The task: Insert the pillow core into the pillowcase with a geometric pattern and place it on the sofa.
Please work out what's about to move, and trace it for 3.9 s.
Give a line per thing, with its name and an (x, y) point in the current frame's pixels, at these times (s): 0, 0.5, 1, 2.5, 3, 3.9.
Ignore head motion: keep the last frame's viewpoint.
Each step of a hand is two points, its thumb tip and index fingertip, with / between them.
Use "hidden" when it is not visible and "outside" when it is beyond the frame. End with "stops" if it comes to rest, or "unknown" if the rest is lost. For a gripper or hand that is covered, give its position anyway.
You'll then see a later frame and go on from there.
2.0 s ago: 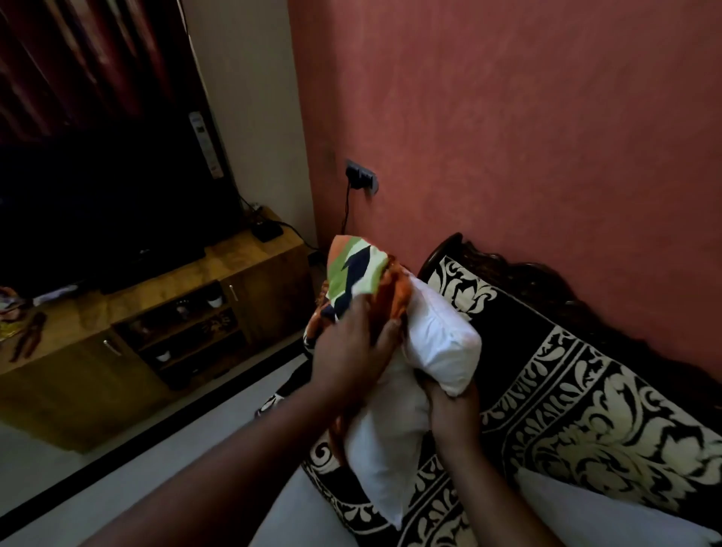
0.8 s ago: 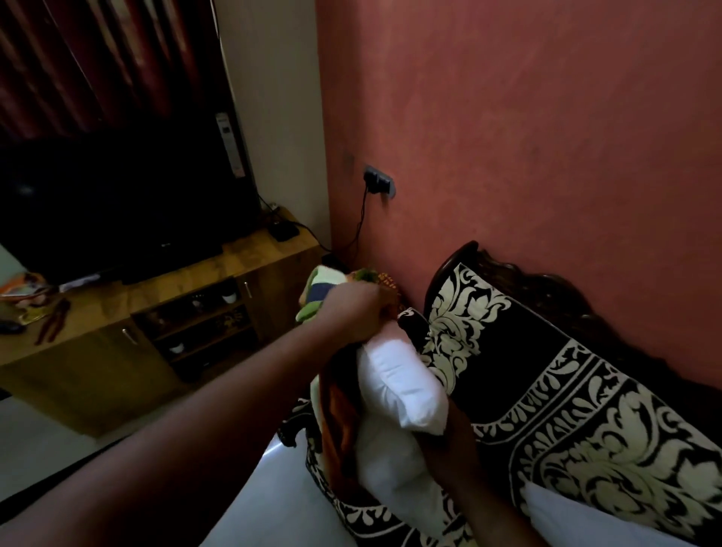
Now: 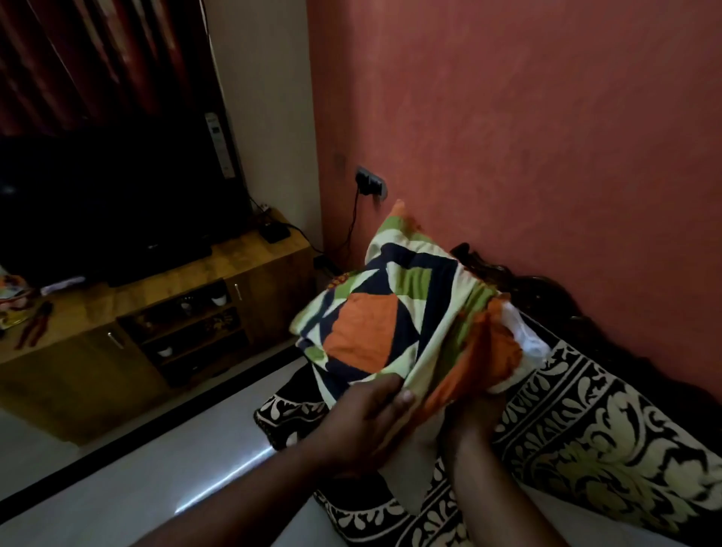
geometric pattern pillowcase: (400, 316) (428, 327) (379, 378) (316, 351) (318, 318) (312, 306)
white pillow core: (463, 400) (467, 379) (439, 383) (311, 312) (336, 304) hidden
left hand: (412, 394)/(391, 406) (386, 446)/(385, 434) (399, 320)/(382, 300) (297, 315)/(295, 316) (308, 278)/(303, 286) (297, 275)/(289, 269)
right hand: (467, 372)/(475, 361) (486, 360)/(483, 351) (433, 360)/(438, 352) (321, 315)/(315, 294) (334, 327)/(340, 339) (324, 292)/(347, 285)

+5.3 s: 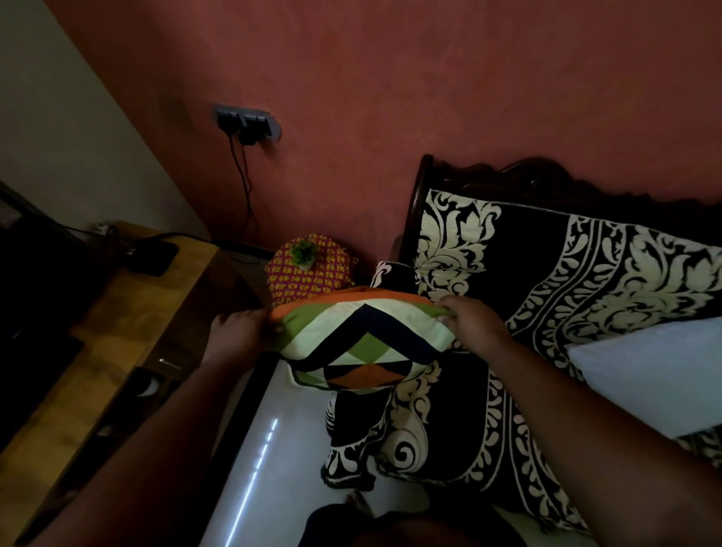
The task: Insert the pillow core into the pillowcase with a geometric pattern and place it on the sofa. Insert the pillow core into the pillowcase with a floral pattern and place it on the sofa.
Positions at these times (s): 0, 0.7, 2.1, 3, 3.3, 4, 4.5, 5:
geometric pattern pillowcase: (363, 341) (418, 307) (499, 329) (483, 304) (488, 302) (496, 308) stops
left hand: (282, 328)/(272, 320) (300, 253)/(306, 243) (443, 294)/(438, 293) (432, 259)/(425, 256) (438, 259)/(428, 250) (486, 323)/(466, 312) outside unknown
right hand: (438, 319)/(435, 307) (537, 260)/(537, 259) (580, 326)/(575, 329) (553, 284)/(552, 283) (547, 293)/(561, 280) (574, 363)/(593, 364) outside unknown

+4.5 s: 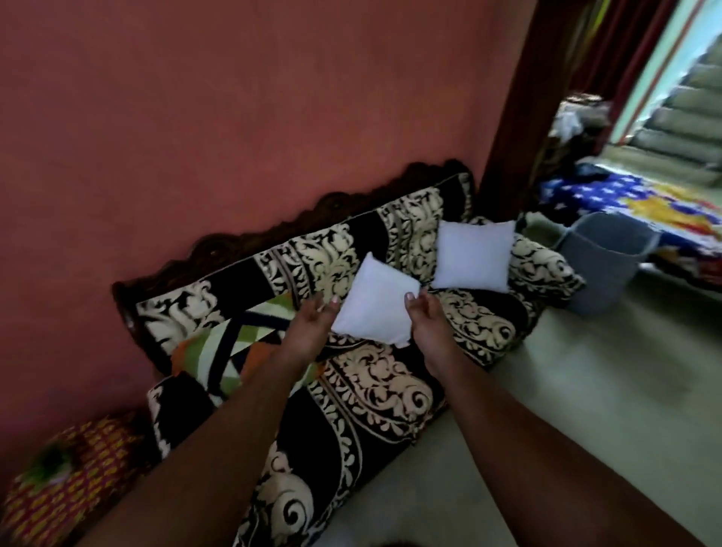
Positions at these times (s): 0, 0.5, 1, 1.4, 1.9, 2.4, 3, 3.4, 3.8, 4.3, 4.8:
left hand: (341, 292)/(327, 298) (659, 213)/(622, 202) outside outside outside outside outside outside outside outside outside
right hand: (406, 292)/(419, 289) outside outside outside outside outside outside outside outside outside outside

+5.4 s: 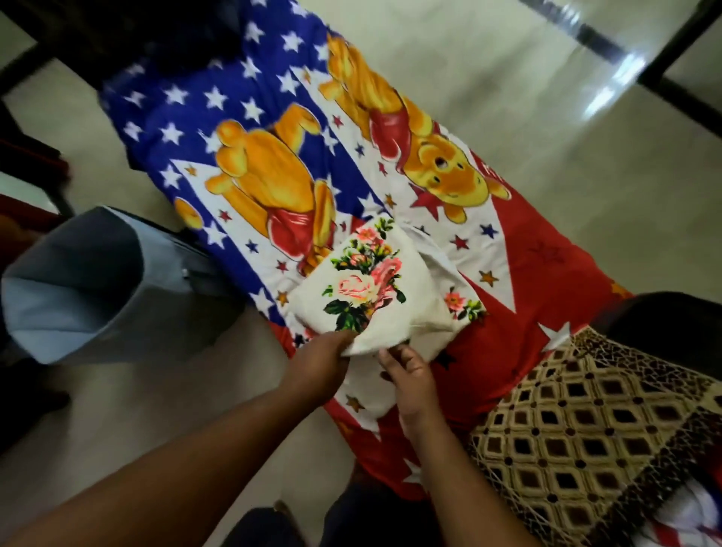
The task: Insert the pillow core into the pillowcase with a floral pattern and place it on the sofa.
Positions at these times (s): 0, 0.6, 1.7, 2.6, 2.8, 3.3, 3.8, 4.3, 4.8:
floral pattern pillowcase: (367, 291) (72, 451) outside outside outside outside outside outside outside
left hand: (344, 354)/(357, 338) outside outside outside outside outside outside outside outside
right hand: (378, 355)/(377, 348) (105, 501)/(143, 423) outside outside outside unknown

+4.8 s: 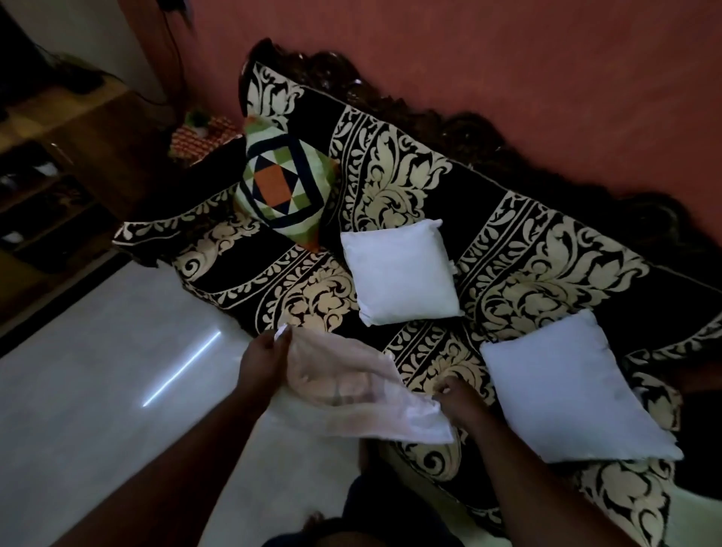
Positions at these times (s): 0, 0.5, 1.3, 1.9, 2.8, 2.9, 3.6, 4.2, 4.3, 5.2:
floral pattern pillowcase: (350, 389) (359, 293) (340, 286) (246, 316) (75, 400) (88, 404) (101, 239) (191, 237) (198, 234) (118, 270)
white pillow core: (400, 274) (400, 274) (383, 276) (359, 289) (198, 340) (189, 347) (260, 359) (247, 346) (254, 343) (232, 267)
left hand: (288, 326)/(290, 350) (331, 270)/(335, 284) (305, 267)/(311, 276) (197, 293)/(211, 308) (24, 299)/(40, 293) (47, 299)/(62, 294) (167, 289)/(166, 240) (163, 309)/(161, 288) (177, 306)/(184, 299) (162, 209)/(169, 226)
right hand: (434, 400)/(434, 395) (414, 295)/(438, 288) (393, 274)/(415, 258) (354, 281)/(367, 251) (229, 361)/(224, 290) (218, 363)/(205, 283) (177, 306)/(168, 255) (219, 261)/(221, 238) (237, 235)/(235, 228) (193, 296)/(261, 211)

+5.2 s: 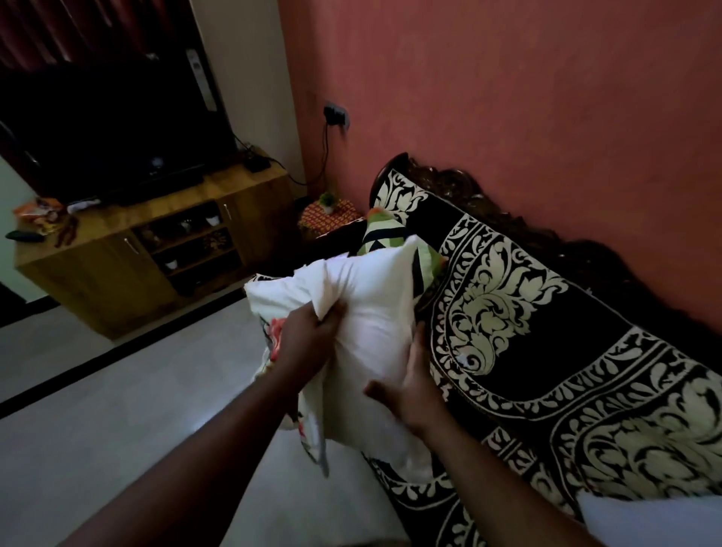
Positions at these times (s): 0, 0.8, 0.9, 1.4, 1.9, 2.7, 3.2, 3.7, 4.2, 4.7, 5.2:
floral pattern pillowcase: (296, 338) (297, 383) (296, 388) (296, 379) (357, 236) (378, 261) (380, 255) (379, 275) (401, 315) (422, 350) (440, 383)
white pillow core: (367, 350) (365, 379) (364, 384) (365, 374) (428, 285) (453, 282) (461, 279) (456, 275) (380, 277) (360, 322) (370, 354)
left hand: (342, 299)/(335, 309) (323, 269)/(324, 280) (351, 270)/(347, 280) (356, 263)/(352, 272) (333, 318)/(314, 318) (353, 361)/(340, 353) (336, 338)/(318, 310) (380, 386)/(380, 364) (399, 289)/(353, 257) (341, 314)/(342, 304) (339, 337)/(340, 328)
right hand: (362, 383)/(414, 315) (360, 390)/(383, 360) (358, 387)/(376, 358) (368, 391)/(376, 366) (422, 307)/(450, 286) (458, 289)/(490, 280) (475, 284)/(502, 278) (459, 271)/(486, 261) (357, 314)/(393, 260) (372, 345)/(375, 305) (444, 327)/(438, 337)

